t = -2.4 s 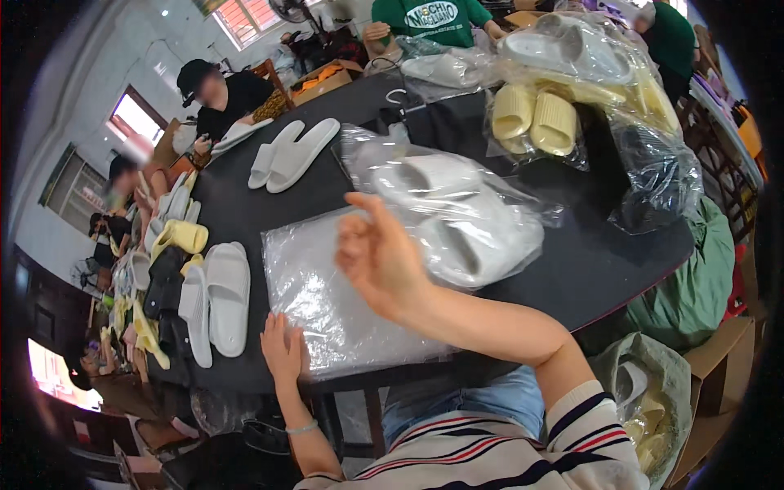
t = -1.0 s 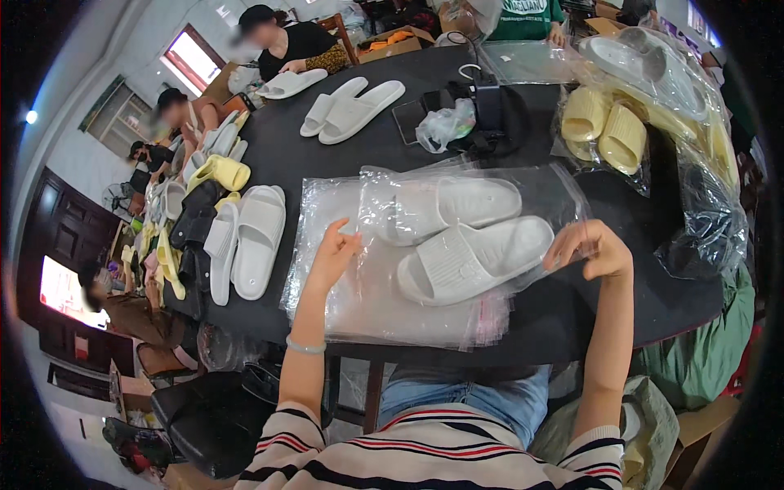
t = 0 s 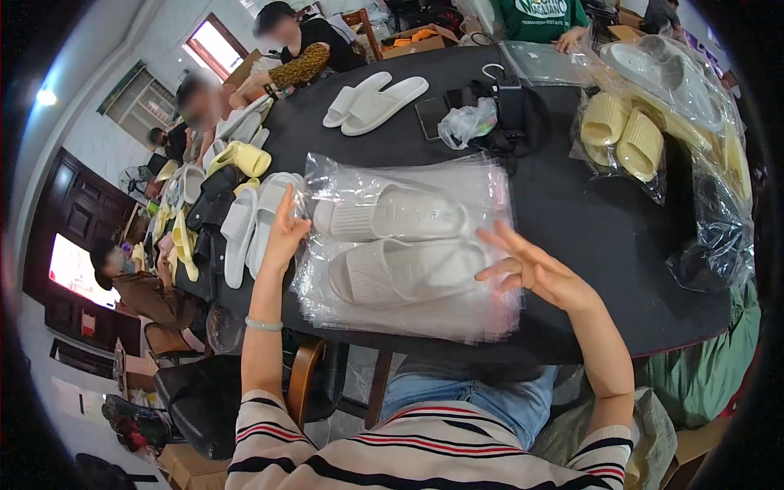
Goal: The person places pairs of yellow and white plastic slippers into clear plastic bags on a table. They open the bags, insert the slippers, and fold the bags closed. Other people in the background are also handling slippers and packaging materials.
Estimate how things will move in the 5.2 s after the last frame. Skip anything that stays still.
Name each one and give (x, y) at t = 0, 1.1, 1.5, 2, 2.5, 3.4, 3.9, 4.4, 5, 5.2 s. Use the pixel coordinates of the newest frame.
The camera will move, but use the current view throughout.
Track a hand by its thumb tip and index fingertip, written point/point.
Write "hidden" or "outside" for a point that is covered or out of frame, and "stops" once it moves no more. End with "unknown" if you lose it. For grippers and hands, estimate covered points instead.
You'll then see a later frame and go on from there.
pair of white slippers: (402, 243) (406, 244) (406, 244) (388, 248) (467, 225) (382, 236) (413, 250) (433, 254) stops
clear plastic bag: (404, 239) (414, 246) (417, 250) (416, 246) (421, 246) (349, 201) (349, 201) (415, 247) (413, 249) (421, 248)
left hand: (309, 224)/(294, 191) (318, 249)/(298, 224) (338, 257)/(316, 234) (345, 255)/(321, 233) (348, 259)/(329, 234) (342, 259)/(331, 235) (350, 260)/(336, 237) (325, 182)/(317, 178) (350, 201)/(341, 179) (404, 242)/(421, 217)
right hand: (541, 264)/(491, 226) (505, 255)/(506, 214) (508, 257)/(499, 233) (400, 250)/(385, 228) (489, 235)/(476, 213) (430, 237)/(423, 216) (467, 235)/(460, 223) (484, 213)/(476, 206) (480, 211)/(472, 209) (488, 208)/(476, 207)

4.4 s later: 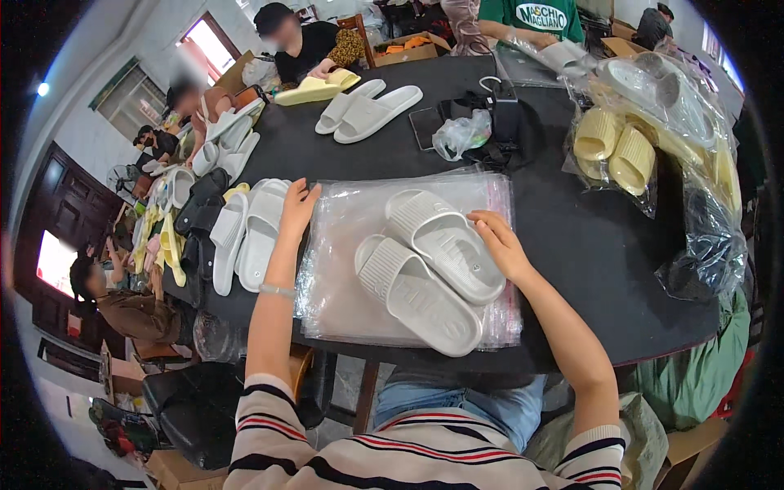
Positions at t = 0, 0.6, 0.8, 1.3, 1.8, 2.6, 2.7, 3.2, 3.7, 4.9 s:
pair of white slippers: (431, 267) (431, 267) (431, 267) (411, 262) (380, 252) (320, 259) (290, 263) (162, 208) (171, 198) (171, 198)
left hand: (318, 189)/(310, 185) (344, 210)/(336, 187) (400, 253)/(418, 229) (372, 237)/(374, 232) (341, 242)/(346, 232) (333, 264)/(330, 245) (294, 260)/(296, 246) (181, 206)/(180, 200) (284, 249)/(281, 238) (325, 273)/(316, 245)
right hand: (479, 226)/(471, 218) (475, 223)/(466, 220) (483, 220)/(470, 219) (471, 231)/(461, 225) (462, 243)/(459, 232) (469, 247)/(465, 235) (471, 247)/(466, 236) (469, 251)/(464, 235) (508, 205)/(521, 186) (628, 207)/(641, 188)

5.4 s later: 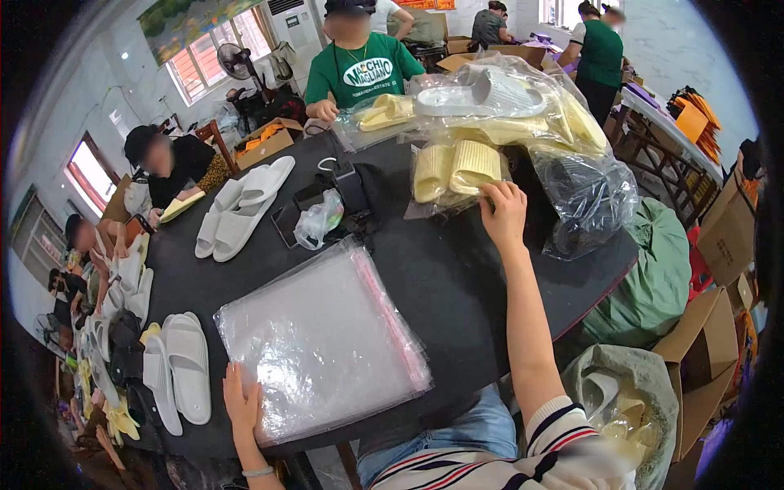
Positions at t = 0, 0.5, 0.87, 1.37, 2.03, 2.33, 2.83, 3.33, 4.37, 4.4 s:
pair of yellow slippers: (457, 170) (444, 204) (376, 231) (299, 339) (333, 325) (336, 327) (319, 320) (315, 326) stops
clear plastic bag: (454, 178) (435, 209) (365, 236) (312, 338) (336, 332) (337, 336) (324, 332) (319, 341) (325, 347) (325, 348)
left hand: (254, 387)/(235, 365) (257, 387)/(236, 365) (260, 385)/(240, 363) (262, 383)/(248, 362) (255, 386)/(243, 366) (247, 357)/(239, 345) (222, 313)/(213, 302) (220, 333)/(210, 323) (249, 387)/(236, 374) (250, 386)/(236, 373)
right hand: (484, 198)/(484, 187) (473, 212)/(477, 190) (378, 214)/(375, 183) (290, 382)/(271, 355) (413, 334)/(388, 318) (414, 350)/(401, 351) (421, 353)/(419, 343) (402, 362)/(392, 361) (376, 312)/(362, 288) (376, 313)/(360, 290)

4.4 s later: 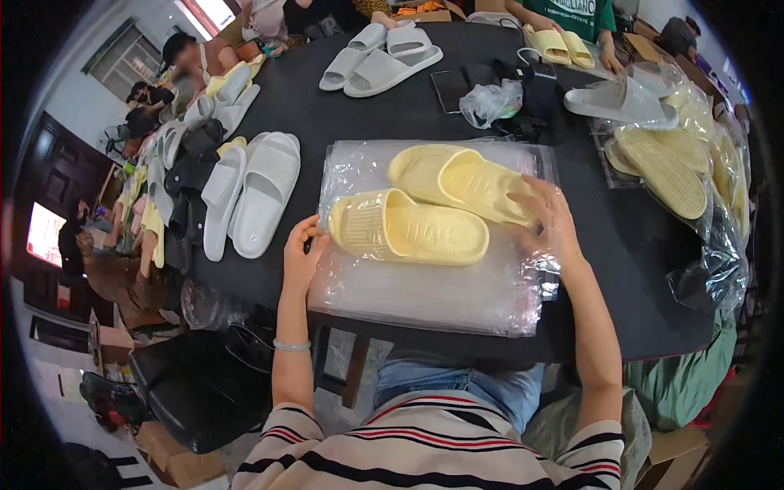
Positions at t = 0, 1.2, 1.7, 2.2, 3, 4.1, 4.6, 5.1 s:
pair of yellow slippers: (435, 206) (428, 209) (578, 238) (555, 180) (454, 236) (461, 234) stops
left hand: (325, 237)/(316, 217) (332, 240)/(321, 215) (327, 237)/(322, 223) (322, 240)/(316, 221) (320, 265)/(313, 242) (372, 206)/(360, 175) (374, 187)/(374, 169) (381, 184)/(375, 155)
right hand: (513, 227)/(514, 194) (417, 214)/(407, 202) (593, 243)/(586, 238) (607, 198)/(589, 194) (458, 254)/(446, 238) stops

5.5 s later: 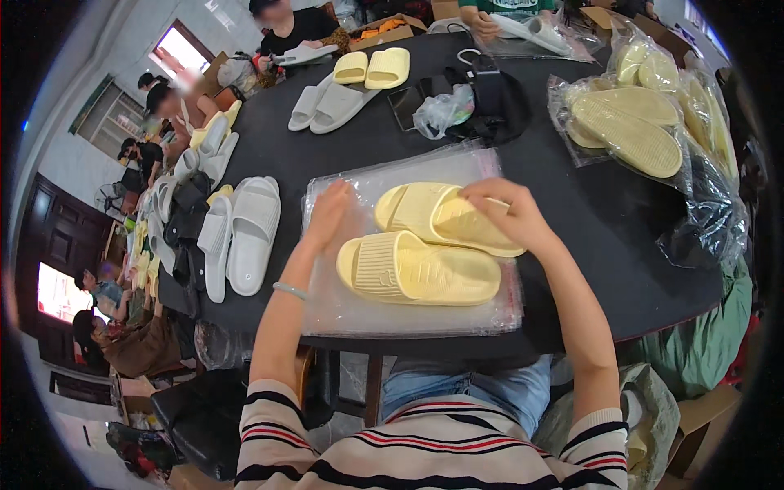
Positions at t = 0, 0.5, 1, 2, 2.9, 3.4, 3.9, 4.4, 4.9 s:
pair of yellow slippers: (431, 243) (449, 246) (425, 242) (420, 249) (377, 237) (364, 242) (177, 225) (173, 251) (173, 251)
left hand: (345, 201)/(343, 183) (418, 243)/(442, 225) (369, 225)/(377, 223) (381, 240)/(379, 234) (348, 252)/(349, 230) (367, 252)/(363, 235) (171, 234)/(171, 227) (261, 243)/(232, 222) (262, 253)/(227, 240)
right hand: (474, 202)/(465, 194) (496, 179)/(484, 181) (489, 178)/(480, 186) (486, 182)/(478, 194) (464, 222)/(462, 198) (457, 251)/(453, 214) stops

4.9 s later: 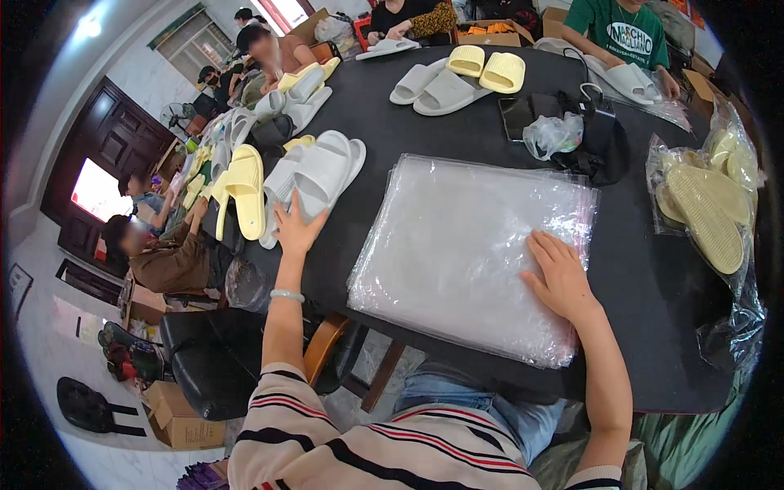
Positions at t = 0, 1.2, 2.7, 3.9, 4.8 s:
stacked white slippers: (314, 181) (310, 180) (302, 167) (296, 171) (296, 171)
bagged pair of yellow slippers: (703, 211) (703, 211) (703, 211) (703, 211) (652, 151)
left hand: (326, 213)/(293, 190) (308, 227)/(284, 203) (298, 214)/(272, 194) (389, 234)/(387, 206) (392, 235)/(390, 211)

